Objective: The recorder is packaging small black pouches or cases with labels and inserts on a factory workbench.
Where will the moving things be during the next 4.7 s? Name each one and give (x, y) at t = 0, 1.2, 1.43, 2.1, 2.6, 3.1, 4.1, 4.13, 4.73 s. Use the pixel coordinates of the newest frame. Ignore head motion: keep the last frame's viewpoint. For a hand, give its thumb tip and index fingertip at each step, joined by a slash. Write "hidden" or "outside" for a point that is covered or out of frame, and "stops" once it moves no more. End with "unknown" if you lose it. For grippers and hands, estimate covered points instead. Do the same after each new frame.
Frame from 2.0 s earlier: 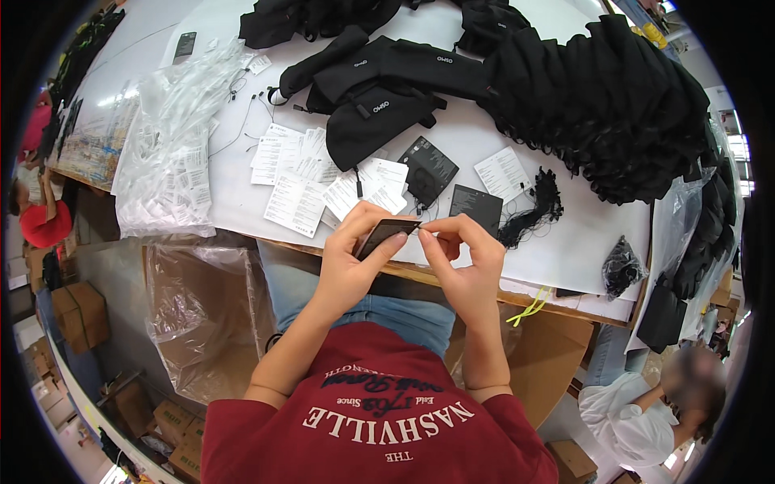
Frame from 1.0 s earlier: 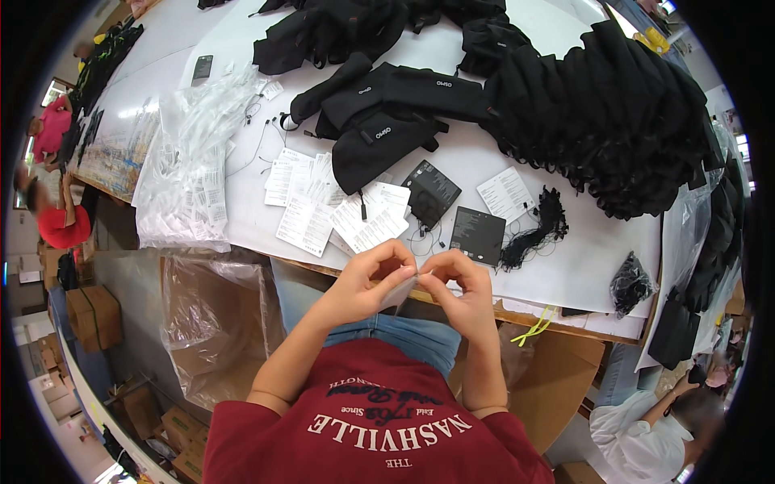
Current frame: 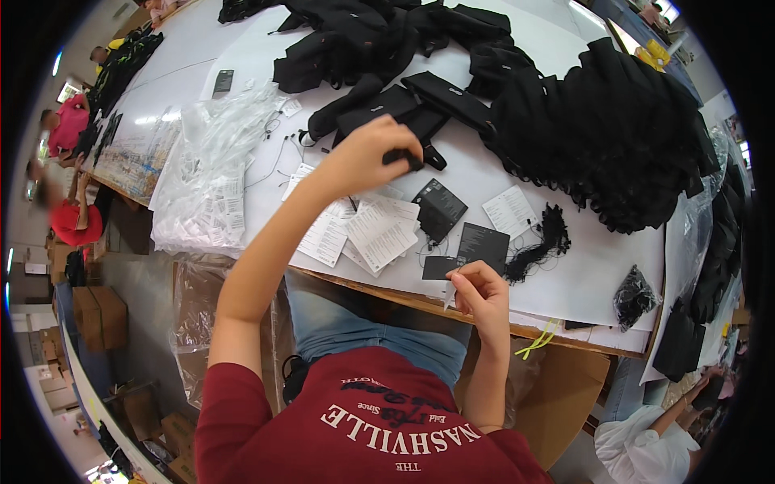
black zippered pouch: (385, 148) (363, 207) (363, 207) (363, 207) (355, 208) (383, 205) (428, 269) (428, 269) (425, 240)
folding black-and-white hang tag: (443, 273) (394, 256) (392, 260) (395, 261) (351, 261) hidden hidden hidden (476, 310)
black tag string: (453, 276) (398, 270) (400, 275) (397, 284) hidden hidden hidden hidden hidden
left hand: (401, 166)/(411, 158) (381, 279)/(380, 280) (392, 283)/(387, 285) (397, 290)/(389, 285) (403, 320)/(393, 314) (370, 250)/(371, 231) (412, 285)/(416, 276) (411, 284)/(416, 275) (397, 252)/(390, 238)
right hand: (449, 276)/(448, 280) (417, 267)/(423, 257) (407, 271)/(410, 272) (399, 282)/(407, 287) (366, 253)/(366, 235) (415, 231)/(412, 216) (463, 277)/(462, 271) (463, 277)/(461, 271) (458, 278)/(464, 258)

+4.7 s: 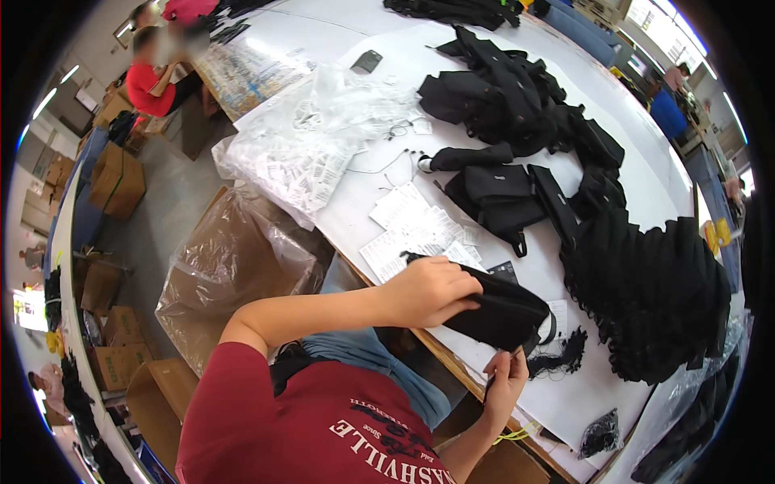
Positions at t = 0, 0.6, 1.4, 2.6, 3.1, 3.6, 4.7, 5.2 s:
black zippered pouch: (490, 309) (467, 266) (472, 300) (473, 299) (469, 297) (470, 295) (494, 369) (487, 368)
folding black-and-white hang tag: (494, 385) (539, 411) (600, 371) (485, 332) (486, 326) (490, 321) hidden hidden
left hand: (470, 307)/(473, 294) (439, 268)/(455, 255) (445, 316)/(461, 309) (449, 311)/(465, 311) (440, 303)/(461, 308) (439, 301)/(461, 305) (480, 379)/(490, 372) (474, 378)/(505, 383)
right hand: (497, 351)/(502, 338) (560, 415)/(558, 399) (597, 380)/(583, 381) (515, 354)/(513, 345) (512, 360)/(521, 350) (513, 353)/(522, 338) (550, 401)/(548, 394) (538, 398)/(540, 394)

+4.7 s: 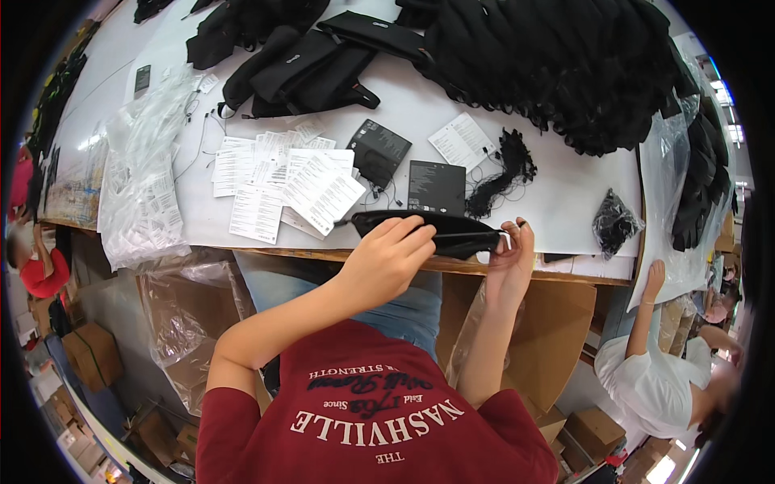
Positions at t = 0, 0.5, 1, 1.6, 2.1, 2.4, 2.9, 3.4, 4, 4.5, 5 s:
black zippered pouch: (436, 234) (433, 235) (430, 231) (439, 238) (431, 237) (426, 232) (436, 237) (368, 230) (320, 226) (387, 269) (339, 233)
small white packet: hidden hidden hidden hidden (276, 170) (280, 149) (435, 231) hidden hidden hidden hidden
left hand: (422, 258)/(425, 245) (421, 258)/(456, 242) (429, 264)/(443, 251) (428, 258)/(448, 245) (399, 214)/(402, 198) (290, 156)/(284, 144) (423, 237)/(423, 224) (371, 263)/(363, 218) (316, 242)/(333, 220) (389, 288)/(395, 253) (326, 214)/(344, 221)
right hand: (525, 228)/(518, 220) (510, 230)/(510, 225) (461, 265)/(462, 246) (510, 264)/(508, 259) (463, 264)/(459, 252) (459, 261)/(456, 249) (450, 262)/(452, 250) (409, 276)/(415, 263) (423, 285)/(420, 266) (435, 237)/(450, 231) (381, 320)/(389, 302)

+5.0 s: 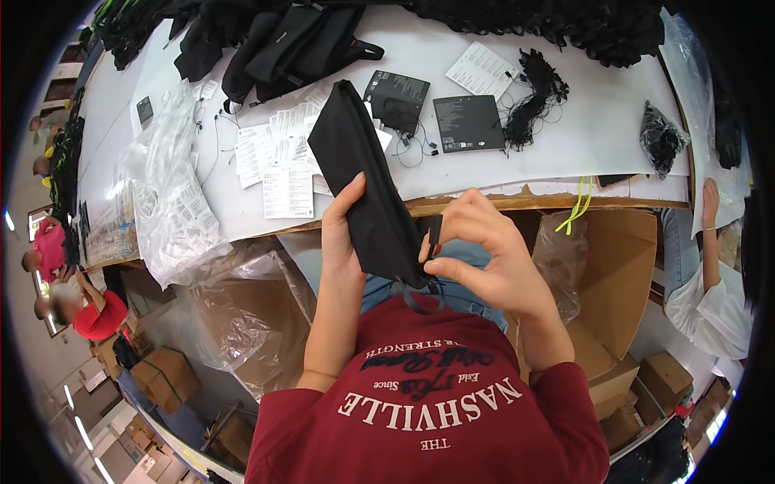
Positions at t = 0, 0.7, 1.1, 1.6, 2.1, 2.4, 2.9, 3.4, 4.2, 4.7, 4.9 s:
black zippered pouch: (369, 188) (405, 220) (442, 176) hidden hidden hidden hidden hidden hidden hidden hidden
folding black-and-white hang tag: (346, 153) (346, 153) (346, 153) (346, 153) (346, 153) (337, 155) (332, 154) (361, 182) (368, 211) (393, 230) (393, 231)
black tag string: hidden hidden hidden hidden (425, 146) (424, 154) (395, 153) (382, 143) (385, 175) (409, 198) (408, 199)
left hand: (354, 173)/(374, 176) (356, 247)/(343, 208) (322, 211)/(317, 177) (402, 250)/(410, 248) (320, 159)/(295, 140) (331, 166)/(298, 142) (326, 159)/(303, 151) (394, 191)/(352, 149) (385, 213)/(381, 186) (391, 240)/(397, 209) (388, 240)/(396, 209)
right hand: (433, 273)/(438, 251) (456, 235)/(442, 180) (527, 179)/(507, 142) unknown

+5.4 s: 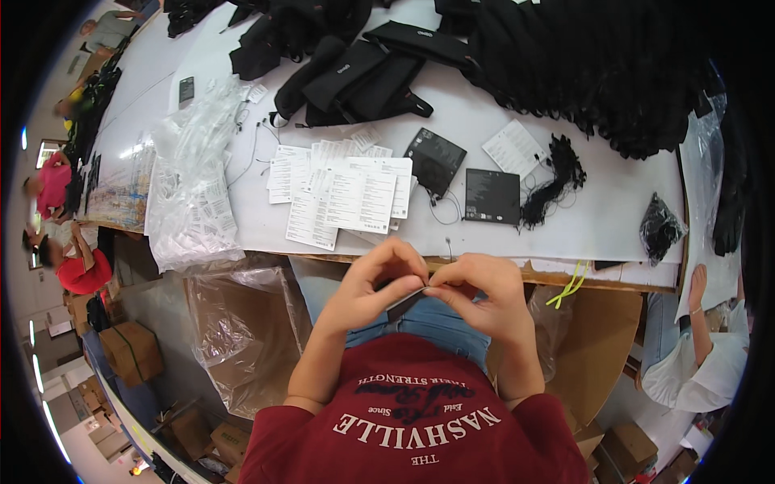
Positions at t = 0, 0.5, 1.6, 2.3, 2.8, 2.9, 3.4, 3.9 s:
black zippered pouch: (386, 93) (386, 93) (401, 141) (395, 147) stops
folding black-and-white hang tag: (406, 302) (438, 293) (420, 194) (451, 192) (429, 222) (434, 214) (429, 240) (430, 236)
black tag string: (427, 284) (449, 271) (428, 186) (449, 202) (441, 207) (432, 202) (413, 215) (410, 206)
left hand: (416, 278)/(421, 273) (439, 262)/(436, 263) (415, 184)/(409, 179) (405, 181)/(406, 177) (416, 188)/(421, 185) (424, 196)/(429, 190) (388, 211)/(387, 199) (406, 211)/(405, 204)
right hand: (433, 291)/(438, 281) (445, 273)/(449, 265) (435, 194)/(436, 188) (474, 201)/(479, 193) (455, 218)/(451, 205) (431, 223)/(428, 202) (422, 220)/(421, 216) (423, 229)/(421, 217)

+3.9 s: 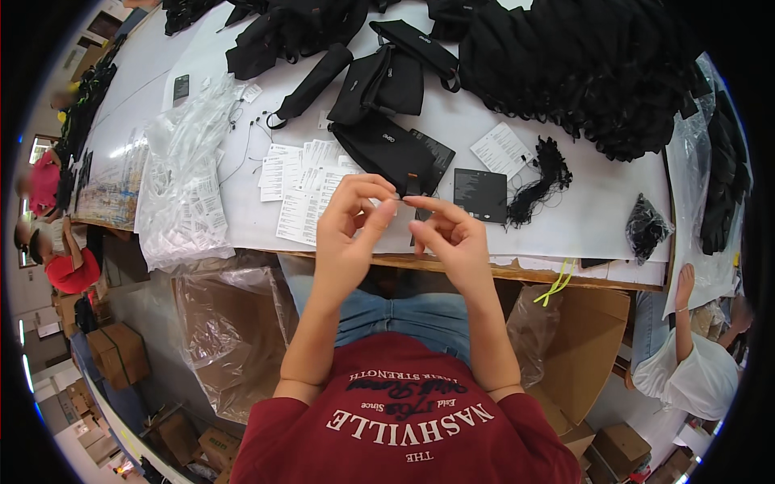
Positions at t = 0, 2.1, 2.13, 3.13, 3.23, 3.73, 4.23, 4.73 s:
black zippered pouch: (384, 150) (410, 172) (416, 174) (383, 258) (369, 248) (349, 245) (342, 251) (385, 282)
folding black-and-white hang tag: (419, 232) (434, 235) (434, 235) (419, 303) (430, 320) (457, 301) (493, 224) (439, 242)
black tag string: (401, 200) hidden hidden hidden hidden (422, 256) (439, 231) hidden
left hand: (396, 206)/(395, 200) (399, 206)/(396, 175) (403, 209)/(403, 178) (365, 279)/(353, 276) (355, 272)/(342, 269) (330, 266)/(318, 263) (324, 267)/(312, 261) (376, 296)/(368, 284)
right hand: (411, 225)/(410, 214) (447, 161)/(447, 153) (455, 170)/(454, 161) (436, 294)/(437, 273) (437, 294)/(437, 273) (450, 283)/(451, 266) (506, 241)/(508, 235) (453, 243)/(453, 229)

